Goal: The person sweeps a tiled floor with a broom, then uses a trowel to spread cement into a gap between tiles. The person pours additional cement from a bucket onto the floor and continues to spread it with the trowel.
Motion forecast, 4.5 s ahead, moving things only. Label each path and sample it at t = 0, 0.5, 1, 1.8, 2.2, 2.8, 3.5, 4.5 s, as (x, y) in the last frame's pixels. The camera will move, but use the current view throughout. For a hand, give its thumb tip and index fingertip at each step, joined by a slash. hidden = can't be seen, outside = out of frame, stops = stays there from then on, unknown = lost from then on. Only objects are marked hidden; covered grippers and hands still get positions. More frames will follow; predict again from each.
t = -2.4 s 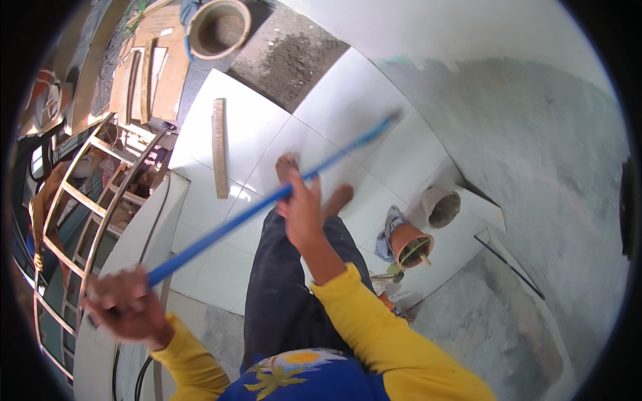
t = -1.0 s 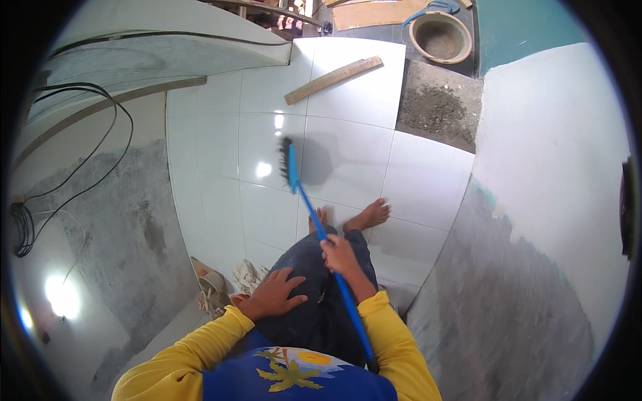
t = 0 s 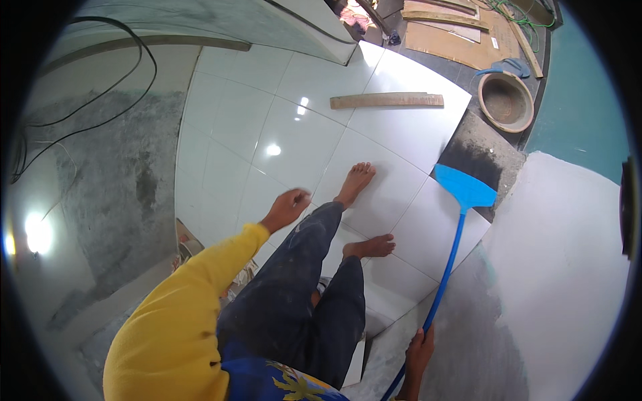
blue broom with black bristles: (454, 251) (351, 201) (429, 134) (477, 210) (433, 108) (457, 77) (428, 164) (426, 243)
wooden plank: (387, 100) (387, 100) (329, 77) (295, 127) (301, 136) (308, 134) (335, 88) (347, 73)
left hand: (309, 199)/(308, 193) (376, 111)/(375, 97) (300, 118)/(292, 98) (286, 160)/(276, 146) (289, 171)/(279, 157) (292, 170)/(282, 154) (330, 109)/(320, 99) (332, 93)/(321, 75)
right hand: (421, 328)/(427, 320) (379, 241)/(382, 227) (454, 185)/(457, 173) (447, 288)/(459, 279) (452, 146)/(456, 137) (460, 133)/(466, 123) (437, 241)/(448, 232) (411, 330)/(423, 320)

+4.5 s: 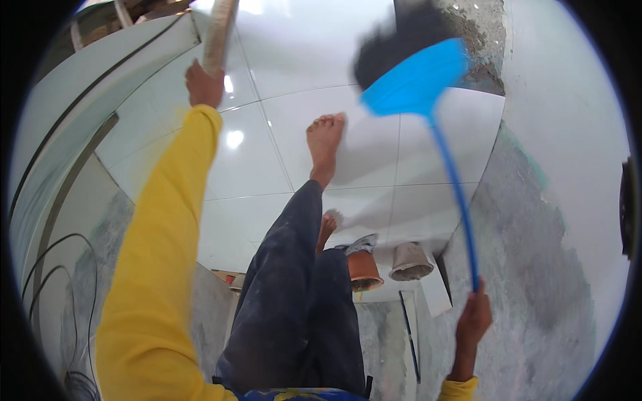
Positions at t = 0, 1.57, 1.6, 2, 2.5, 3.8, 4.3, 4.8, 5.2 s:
blue broom with black bristles: (451, 170) (265, 221) (251, 229) (128, 205) (132, 217) (441, 243) (194, 258) (225, 251) (423, 221)
left hand: (223, 66)/(196, 61) (260, 308)/(252, 294) (259, 309)/(251, 295) (250, 310)/(246, 297) (247, 310)/(244, 297) (280, 307)/(271, 296) (267, 311)/(263, 300) (274, 312)/(268, 302) (295, 313)/(287, 305)
right hand: (476, 288)/(485, 273) (351, 328)/(360, 318) (328, 322)/(336, 312) (138, 209)/(142, 201) (163, 245)/(159, 232) (460, 309)/(467, 293) (228, 274)/(227, 265) (250, 265)/(250, 254) (482, 324)/(496, 307)

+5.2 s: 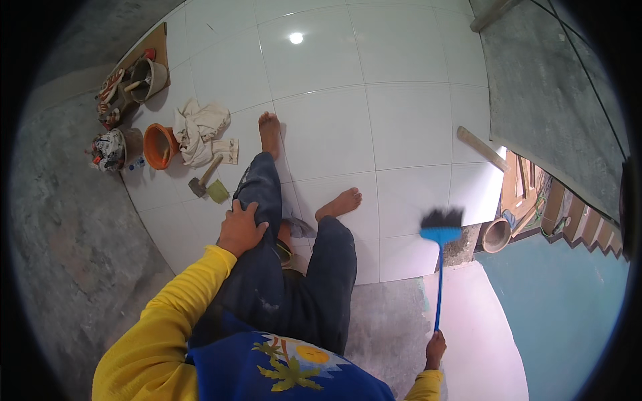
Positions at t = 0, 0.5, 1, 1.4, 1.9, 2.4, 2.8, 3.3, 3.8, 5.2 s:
blue broom with black bristles: (440, 276) (260, 111) (293, 127) (414, 244) (394, 243) (368, 238) (376, 240) (381, 238) (369, 263) (368, 268)
left hand: (266, 226)/(255, 205) (251, 232)/(243, 216) (254, 241)/(246, 224) (262, 246)/(252, 229) (268, 245)/(261, 226) (307, 219)/(297, 202) (311, 212)/(300, 202) (312, 212)/(302, 203) (309, 225)/(301, 217) (294, 234)/(286, 224)
right hand: (436, 330)/(436, 327) (308, 183)/(312, 170) (336, 154)/(334, 143) (430, 311)/(436, 301) (385, 325)/(390, 318) (378, 287)/(380, 280) (380, 285)/(382, 277) (384, 285)/(387, 277) (377, 306)/(379, 299) (370, 315)/(373, 308)

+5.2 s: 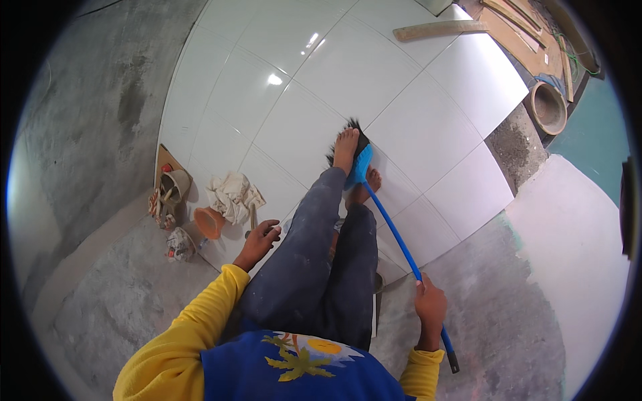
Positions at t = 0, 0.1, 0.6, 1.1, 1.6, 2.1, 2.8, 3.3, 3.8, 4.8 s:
blue broom with black bristles: (393, 229) (394, 228) (432, 185) (435, 179) (373, 174) (476, 255) (281, 187) (345, 204) (363, 242) (485, 207)
left hand: (279, 228)/(278, 224) (277, 229)/(276, 224) (269, 230)/(263, 228) (230, 219)/(235, 217) (222, 189)/(226, 187) (249, 122)/(251, 124) outside outside (431, 33)/(418, 24) (451, 90)/(443, 74)
right hand: (420, 282)/(424, 273) (425, 281)/(429, 271) (446, 290)/(453, 274) (450, 251)/(453, 240) (396, 243)/(403, 232) (439, 312)/(445, 311) (295, 182)/(293, 184) (346, 194)/(344, 192) (368, 240)/(364, 238) (484, 207)/(482, 211)

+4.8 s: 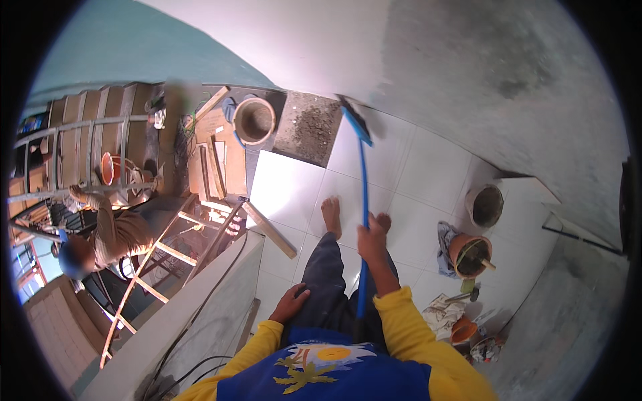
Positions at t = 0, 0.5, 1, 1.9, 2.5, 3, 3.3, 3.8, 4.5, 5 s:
blue broom with black bristles: (365, 200) (356, 205) (356, 249) (272, 393) (264, 351) (265, 332) stops
left hand: (310, 293)/(305, 284) (305, 270)/(300, 250) (329, 303)/(332, 284) outside (239, 359)/(240, 359) (237, 344)/(235, 342) (275, 343)/(275, 338) (317, 358)/(318, 349) (354, 354)/(346, 345) (384, 335)/(370, 329)
right hand: (361, 223)/(368, 209) (360, 232)/(354, 224) (347, 252)/(343, 250) (392, 314)/(391, 298) (398, 349)/(402, 334) (403, 362)/(409, 349) (398, 359)/(404, 344) (403, 356)/(408, 341) (463, 290)/(466, 288) (484, 265)/(486, 263)

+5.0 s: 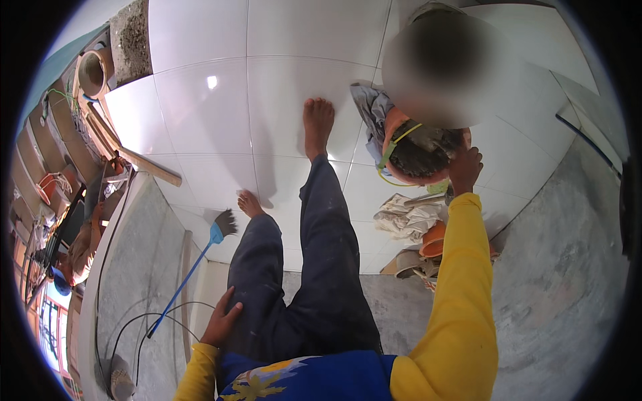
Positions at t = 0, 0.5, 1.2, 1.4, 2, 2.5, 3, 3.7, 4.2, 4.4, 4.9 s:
metal trowel with wooden handle: (448, 151) (470, 184) (144, 14) (140, 18) (139, 11) (143, 7) (147, 21) (134, 12) (136, 28) (136, 33) (128, 31)
left hand: (241, 306)/(234, 290) (223, 269)/(201, 246) (150, 131)/(164, 124) (139, 130)/(151, 123) (132, 116)/(144, 108) (134, 112)/(147, 105) (129, 112)/(142, 104) (132, 111)/(144, 103) (128, 109)/(140, 100) (128, 110)/(141, 102) (128, 114)/(140, 105)
right hand: (456, 157)/(460, 152) (476, 220)/(488, 213) (157, 18)/(168, 3) (150, 17)/(160, 5) (147, 11)/(158, 5) (152, 7)/outside (155, 22)/(167, 11) (142, 11)/(151, 9) (143, 25)/(154, 20) (144, 30)/(154, 25) (135, 26)/(144, 22)

